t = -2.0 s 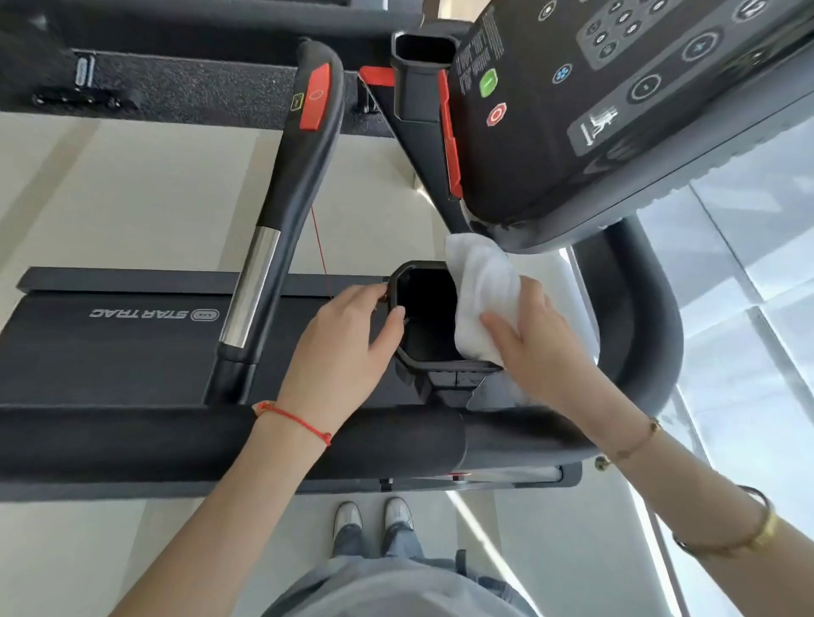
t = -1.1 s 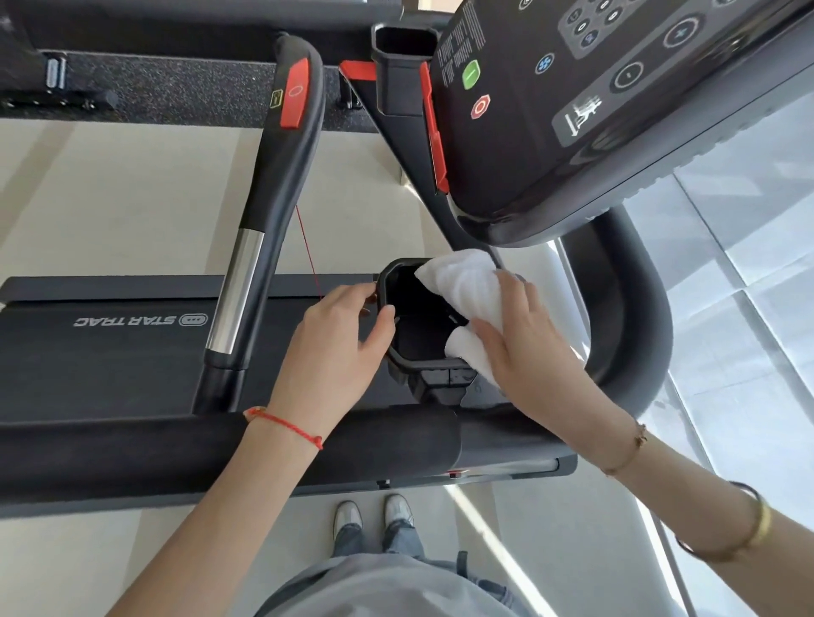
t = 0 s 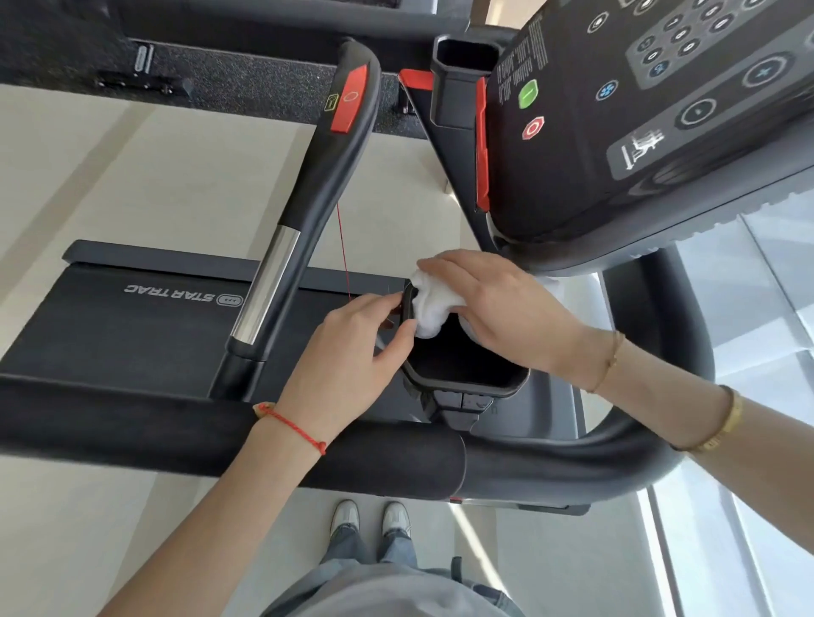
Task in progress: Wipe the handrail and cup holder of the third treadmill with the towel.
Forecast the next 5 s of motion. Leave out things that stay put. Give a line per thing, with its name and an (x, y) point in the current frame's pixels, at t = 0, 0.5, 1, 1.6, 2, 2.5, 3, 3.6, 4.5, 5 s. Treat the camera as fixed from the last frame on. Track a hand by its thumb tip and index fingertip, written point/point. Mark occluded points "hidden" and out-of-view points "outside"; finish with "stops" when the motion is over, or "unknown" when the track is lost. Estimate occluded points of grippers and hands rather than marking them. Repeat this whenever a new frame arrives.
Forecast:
white towel: (436, 303) (498, 317) (519, 340) (429, 385) (437, 388) (445, 389) (463, 394) (493, 366) (433, 300) (429, 307)
left hand: (410, 320)/(411, 299) (412, 318)/(411, 291) (407, 318)/(414, 296) (389, 305)/(406, 295) (392, 309)/(406, 296) (392, 308)/(411, 302) (391, 309)/(409, 301) (371, 300)/(378, 277) (408, 320)/(407, 313) (413, 320)/(413, 314)
right hand: (482, 300)/(436, 263) (500, 325)/(510, 290) (521, 338)/(523, 312) (415, 381)/(421, 357) (438, 399)/(443, 370) (445, 397)/(456, 371) (468, 401)/(468, 375) (399, 288)/(411, 299) (433, 296)/(437, 261) (437, 303)/(422, 267)

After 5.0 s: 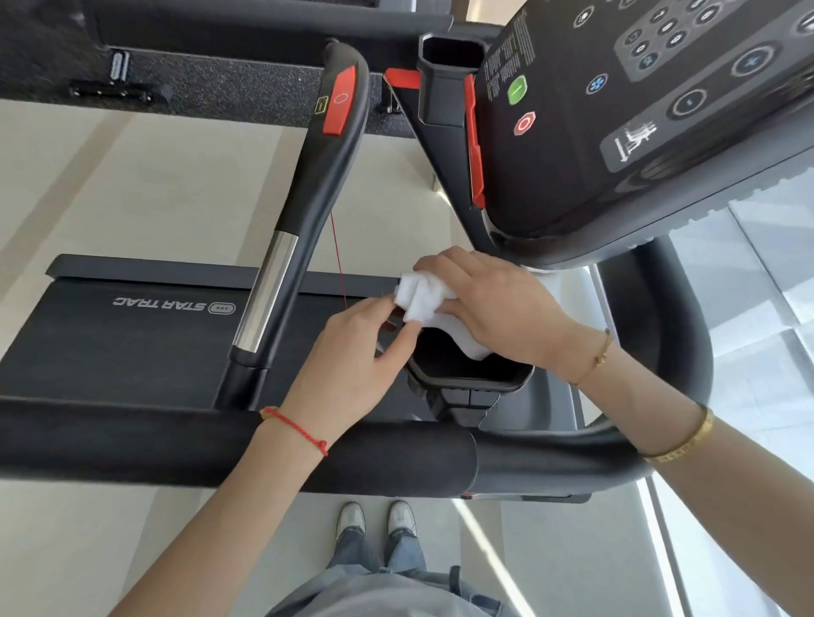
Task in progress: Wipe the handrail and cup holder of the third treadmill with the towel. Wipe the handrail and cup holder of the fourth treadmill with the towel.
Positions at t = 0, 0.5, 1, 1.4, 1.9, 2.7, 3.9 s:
white towel: (430, 305) (503, 320) (497, 316) (523, 328) (430, 386) (462, 386) outside
left hand: (416, 319)/(415, 313) (416, 321)/(421, 290) (413, 318)/(417, 292) (408, 316)/(419, 293) (395, 307)/(406, 289) (394, 333)/(400, 299) outside
right hand: (438, 300)/(421, 265) (495, 350)/(514, 314) (488, 329)/(507, 318) (524, 341)/(521, 278) (440, 406)/(446, 371) (467, 400)/(459, 360) outside

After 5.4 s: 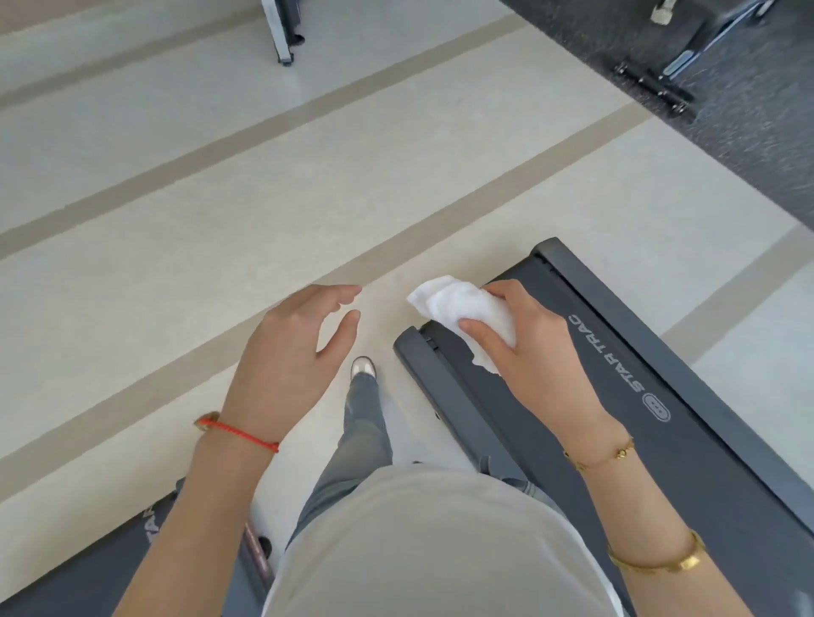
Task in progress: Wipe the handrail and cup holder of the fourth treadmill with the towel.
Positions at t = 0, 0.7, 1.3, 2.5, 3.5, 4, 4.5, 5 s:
white towel: (464, 309) (483, 107) (645, 32) outside outside outside outside outside
left hand: (347, 316)/(356, 294) (402, 68)/(413, 65) outside outside outside outside outside outside
right hand: (466, 319)/(481, 300) (478, 106)/(499, 110) (640, 26)/(657, 40) outside outside outside outside outside

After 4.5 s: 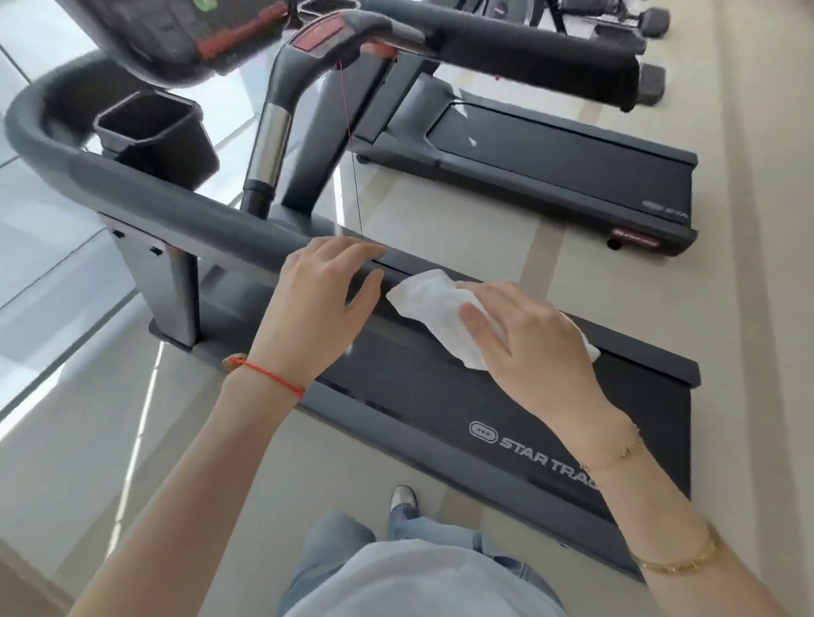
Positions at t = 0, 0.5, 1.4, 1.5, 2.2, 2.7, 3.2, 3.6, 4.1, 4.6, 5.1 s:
white towel: (445, 312) (453, 301) (431, 298) (461, 309) (567, 366) (501, 328) (353, 262) (301, 230) (276, 221) (269, 225) (199, 197)
left hand: (373, 274)/(380, 253) (365, 265)/(375, 257) (366, 280)/(382, 273) (388, 287)/(405, 276) (470, 314)/(476, 303) (446, 312)/(449, 305) (280, 240)/(298, 225) (176, 191)/(199, 185) (155, 186)/(179, 183) (184, 204)/(201, 195) (96, 157)/(118, 148)
right hand: (468, 302)/(459, 286) (455, 285)/(471, 312) (433, 292)/(457, 294) (463, 304)/(488, 305) (568, 365)/(561, 352) (495, 329)/(509, 319) (334, 246)/(368, 257) (302, 214)/(312, 202) (274, 206)/(289, 215) (264, 216)/(286, 217) (194, 185)/(213, 174)

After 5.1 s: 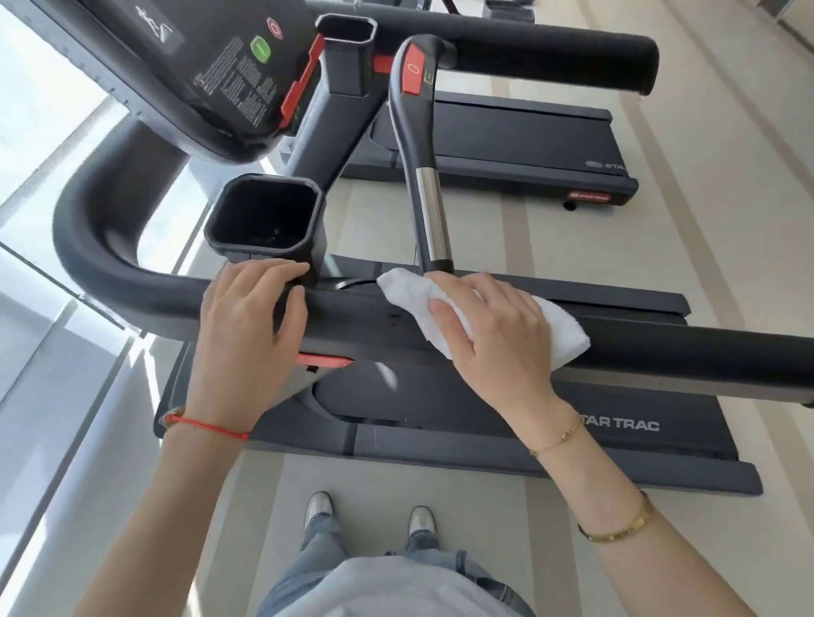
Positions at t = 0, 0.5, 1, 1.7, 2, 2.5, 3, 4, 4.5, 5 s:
white towel: (439, 305) (262, 296) (269, 292) (280, 294) (285, 295) (491, 314) (541, 325) (574, 319) (734, 341) outside
left hand: (293, 291)/(301, 271) (171, 274)/(183, 280) (161, 271)/(184, 279) (160, 271)/(188, 280) (214, 273)/(228, 278) (372, 297)/(385, 296) (481, 303)/(473, 322) (508, 314)/(511, 320) (652, 327)/(644, 330) (700, 330)/(687, 333)
right hand: (444, 295)/(435, 273) (260, 286)/(276, 274) (269, 284)/(287, 276) (271, 270)/(291, 277) (285, 289)/(303, 280) (504, 304)/(507, 301) (550, 311)/(548, 309) (583, 304)/(572, 299) (752, 328)/(726, 307) outside/(803, 309)

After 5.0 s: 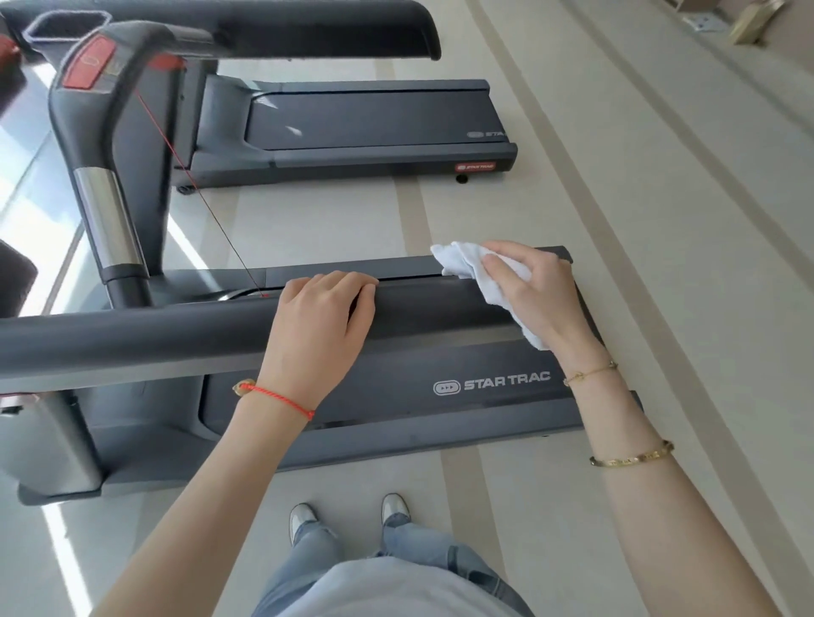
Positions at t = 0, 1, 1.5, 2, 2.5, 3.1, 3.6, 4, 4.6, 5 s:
white towel: (483, 271) (92, 319) outside outside outside (112, 305) outside outside outside outside
left hand: (360, 287)/(368, 292) (7, 326)/(36, 316) outside outside outside (1, 311)/(34, 302) outside outside outside outside
right hand: (485, 252)/(468, 248) (85, 304)/(77, 277) outside outside outside (103, 291)/(113, 272) outside outside outside outside

